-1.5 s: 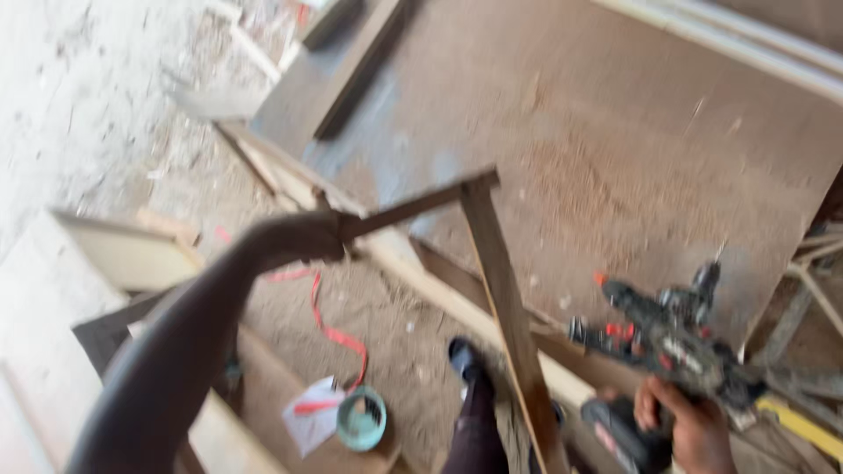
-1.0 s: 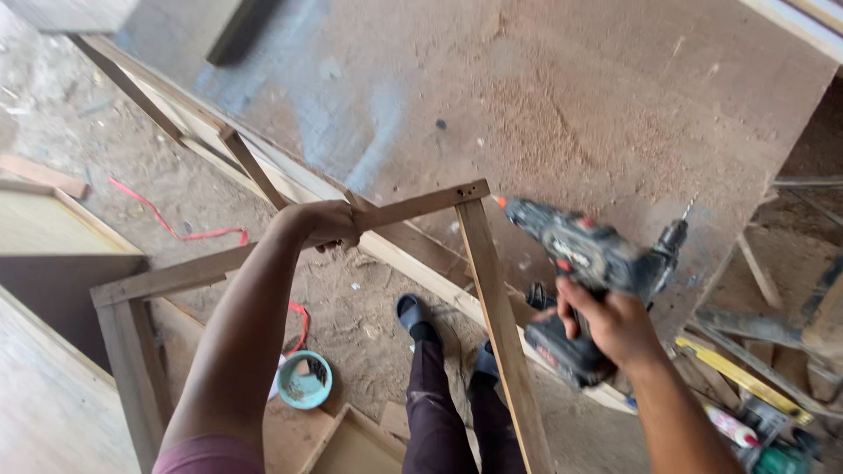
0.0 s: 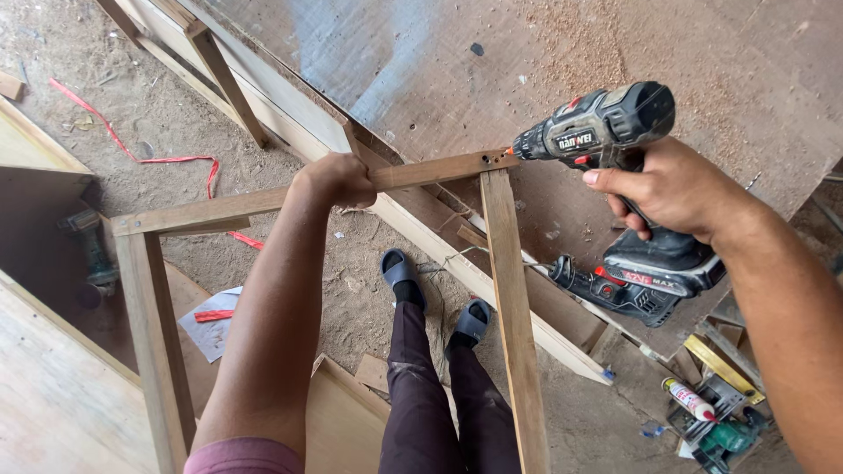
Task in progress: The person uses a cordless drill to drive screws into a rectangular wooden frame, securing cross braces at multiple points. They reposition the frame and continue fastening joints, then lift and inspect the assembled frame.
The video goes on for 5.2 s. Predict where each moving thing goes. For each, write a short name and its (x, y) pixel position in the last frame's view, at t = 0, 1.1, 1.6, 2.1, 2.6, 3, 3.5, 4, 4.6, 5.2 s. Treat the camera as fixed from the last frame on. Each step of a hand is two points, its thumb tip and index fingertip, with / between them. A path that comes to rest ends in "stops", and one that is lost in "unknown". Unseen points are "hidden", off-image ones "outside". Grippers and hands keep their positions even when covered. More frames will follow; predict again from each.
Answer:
rectangular wooden frame: (385, 179) (392, 179) (394, 176) (395, 174) (391, 175) (384, 176) (384, 173) (310, 184) (308, 191) (311, 190)
black cordless drill: (626, 165) (599, 151) (598, 149) (603, 144) (594, 144) (563, 144) (532, 153) (534, 140) (546, 139) (555, 138)
left hand: (355, 198)/(355, 204) (358, 192)/(362, 198) (361, 189)/(362, 192) (359, 187)/(360, 192) (352, 185)/(362, 185) (357, 194)/(357, 191) (394, 197)/(363, 173) (446, 176)/(412, 161) (461, 170)/(443, 151) (462, 170)/(452, 146)
right hand: (588, 181)/(594, 186) (575, 180)/(590, 181) (575, 178)/(593, 179) (576, 168)/(595, 173) (573, 166)/(611, 180) (556, 176)/(563, 161) (532, 183)/(546, 185) (536, 174)/(547, 162) (543, 175)/(543, 163) (547, 180)/(544, 164)

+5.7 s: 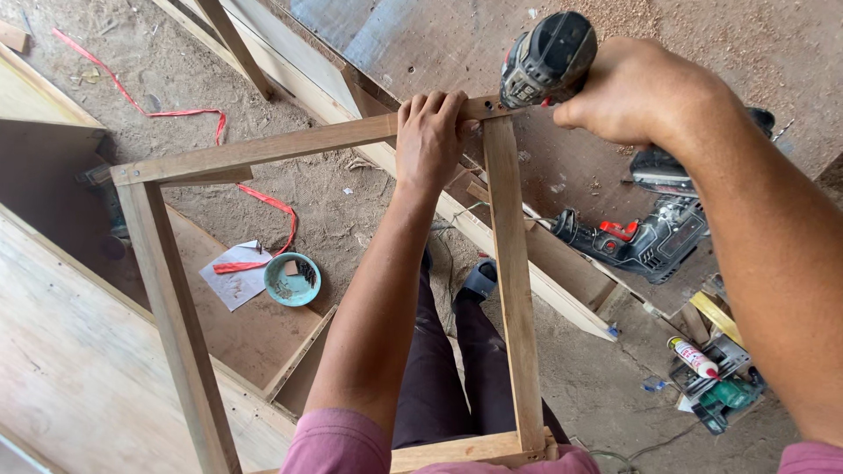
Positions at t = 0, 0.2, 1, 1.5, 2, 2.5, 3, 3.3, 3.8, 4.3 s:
rectangular wooden frame: (323, 138) (322, 138) (323, 137) (324, 134) (324, 134) (322, 133) (344, 136) (327, 135) stops
black cordless drill: (566, 76) (578, 73) (576, 76) (574, 72) (577, 68) (614, 54) (649, 178) (566, 274) (518, 298) (524, 291)
left hand: (475, 121)/(462, 94) (475, 120)/(463, 94) (477, 119)/(463, 93) (478, 117)/(465, 88) (470, 111)/(468, 94) (473, 111)/(471, 89) (515, 125)/(464, 110) (518, 128)/(462, 103) (502, 95)/(450, 96) (492, 87)/(449, 107)
right hand: (560, 119)/(561, 98) (570, 117)/(577, 104) (570, 118)/(580, 110) (572, 116)/(578, 105) (566, 121)/(581, 107) (594, 104)/(612, 104) (628, 187)/(613, 163) (570, 287)/(539, 269) (518, 322)/(494, 293) (523, 313)/(498, 291)

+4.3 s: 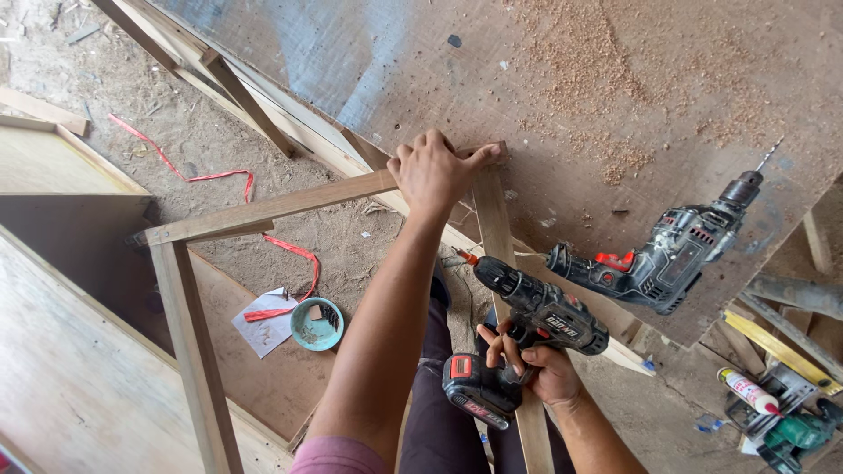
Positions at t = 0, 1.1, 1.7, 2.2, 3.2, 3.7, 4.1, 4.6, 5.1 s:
rectangular wooden frame: (329, 194) (328, 192) (319, 193) (318, 194) (321, 196) (320, 196) (322, 198) (326, 196) (345, 178)
black cordless drill: (527, 329) (531, 325) (616, 168) (597, 142) (597, 136) (572, 120) (588, 172) (645, 145) (543, 293)
left hand: (475, 133)/(440, 154) (457, 177)/(454, 141) (461, 164)/(460, 145) (462, 161)/(458, 150) (460, 165)/(457, 151) (461, 164)/(457, 146) (458, 169)/(457, 151) (457, 166)/(461, 148) (453, 155)/(456, 133)
right hand: (527, 353)/(501, 330) (529, 344)/(501, 323) (581, 185)/(583, 188) (555, 165)/(573, 177) (547, 161)/(575, 174) (531, 155)/(556, 157) (550, 198)/(543, 165) (563, 193)/(558, 141) (536, 316)/(509, 272)

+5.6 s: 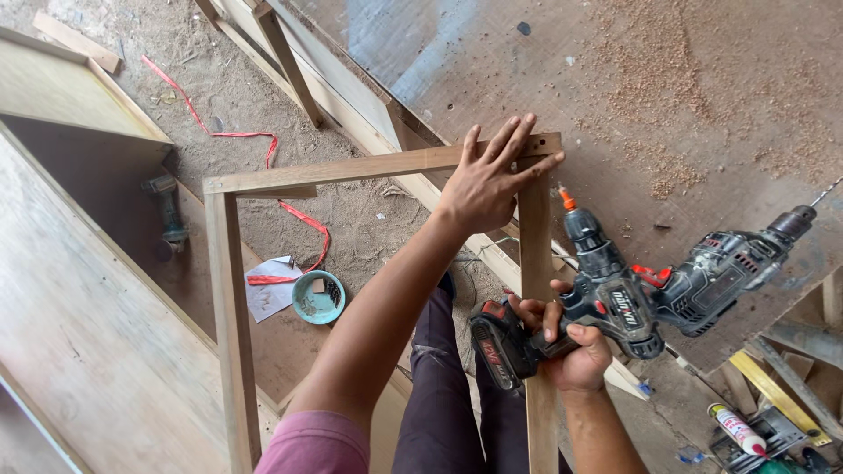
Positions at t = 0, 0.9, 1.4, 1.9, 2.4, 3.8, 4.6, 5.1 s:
rectangular wooden frame: (382, 165) (375, 168) (372, 170) (368, 172) stops
black cordless drill: (586, 316) (576, 309) (574, 315) (569, 310) (579, 303) (651, 168) (614, 115) (598, 120)
left hand: (499, 202)/(553, 160) (531, 213)/(546, 158) (511, 163)/(479, 120) (496, 173)/(456, 136) (559, 160)/(484, 127) (513, 160)/(507, 137) (514, 161)/(506, 141) (514, 161)/(502, 143)
right hand: (575, 331)/(556, 282) (562, 328)/(546, 281) (559, 328)/(542, 282) (558, 324)/(543, 282) (560, 323)/(543, 280) (629, 192)/(617, 186) (597, 149)/(601, 141) (582, 147)/(617, 156)

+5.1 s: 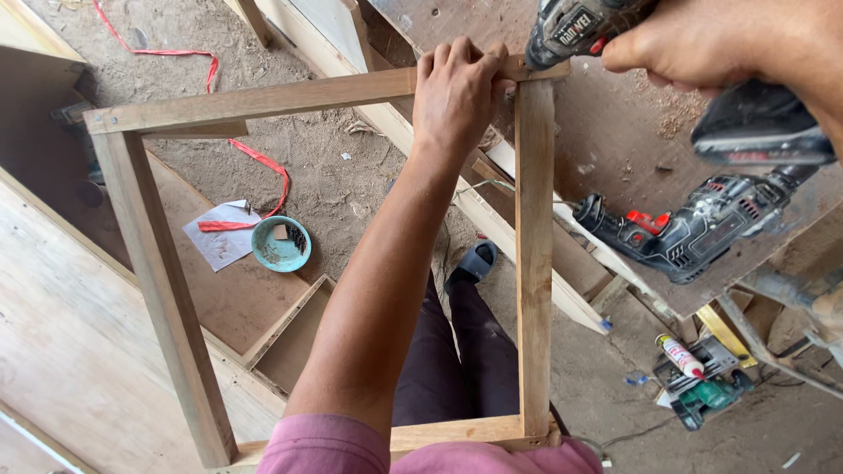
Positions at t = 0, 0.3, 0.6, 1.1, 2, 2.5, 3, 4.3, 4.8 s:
black cordless drill: (619, 24) (619, 27) (613, 42) (596, 53) (595, 56) (601, 48) (629, 34) (618, 47) (603, 54)
right hand: (596, 60)/(634, 73) (608, 61)/(639, 72) (626, 91)/(623, 86) (580, 82)/(593, 80) (600, 85)/(619, 86) (602, 89)/(611, 68) (590, 80)/(567, 24) (609, 83)/(637, 88) (615, 85)/(637, 107)

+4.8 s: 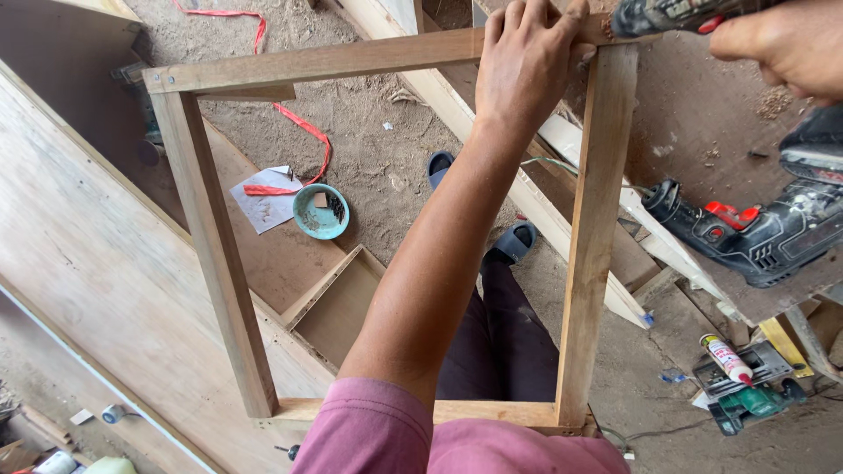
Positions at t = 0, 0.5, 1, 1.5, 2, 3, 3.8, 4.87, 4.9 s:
rectangular wooden frame: (395, 54) (382, 57) (384, 56) (387, 55) (384, 61) (404, 50) (387, 33) (26, 42) outside
black cordless drill: (705, 11) outside (713, 7) outside (658, 242) (584, 296) (602, 308) outside outside
left hand: (588, 42)/(579, 0) (590, 42)/outside (593, 41)/outside (588, 39)/(585, 4) (569, 59)/(578, 20) (586, 120)/(647, 51) (396, 56)/(354, 15) outside outside
right hand: (715, 50)/(740, 77) (716, 37)/(760, 59) (700, 42)/(725, 35) (707, 36)/(737, 59) (676, 259)/(613, 225) (591, 306)/(550, 281) (619, 327)/(571, 301) outside/(816, 393) outside/(813, 389)

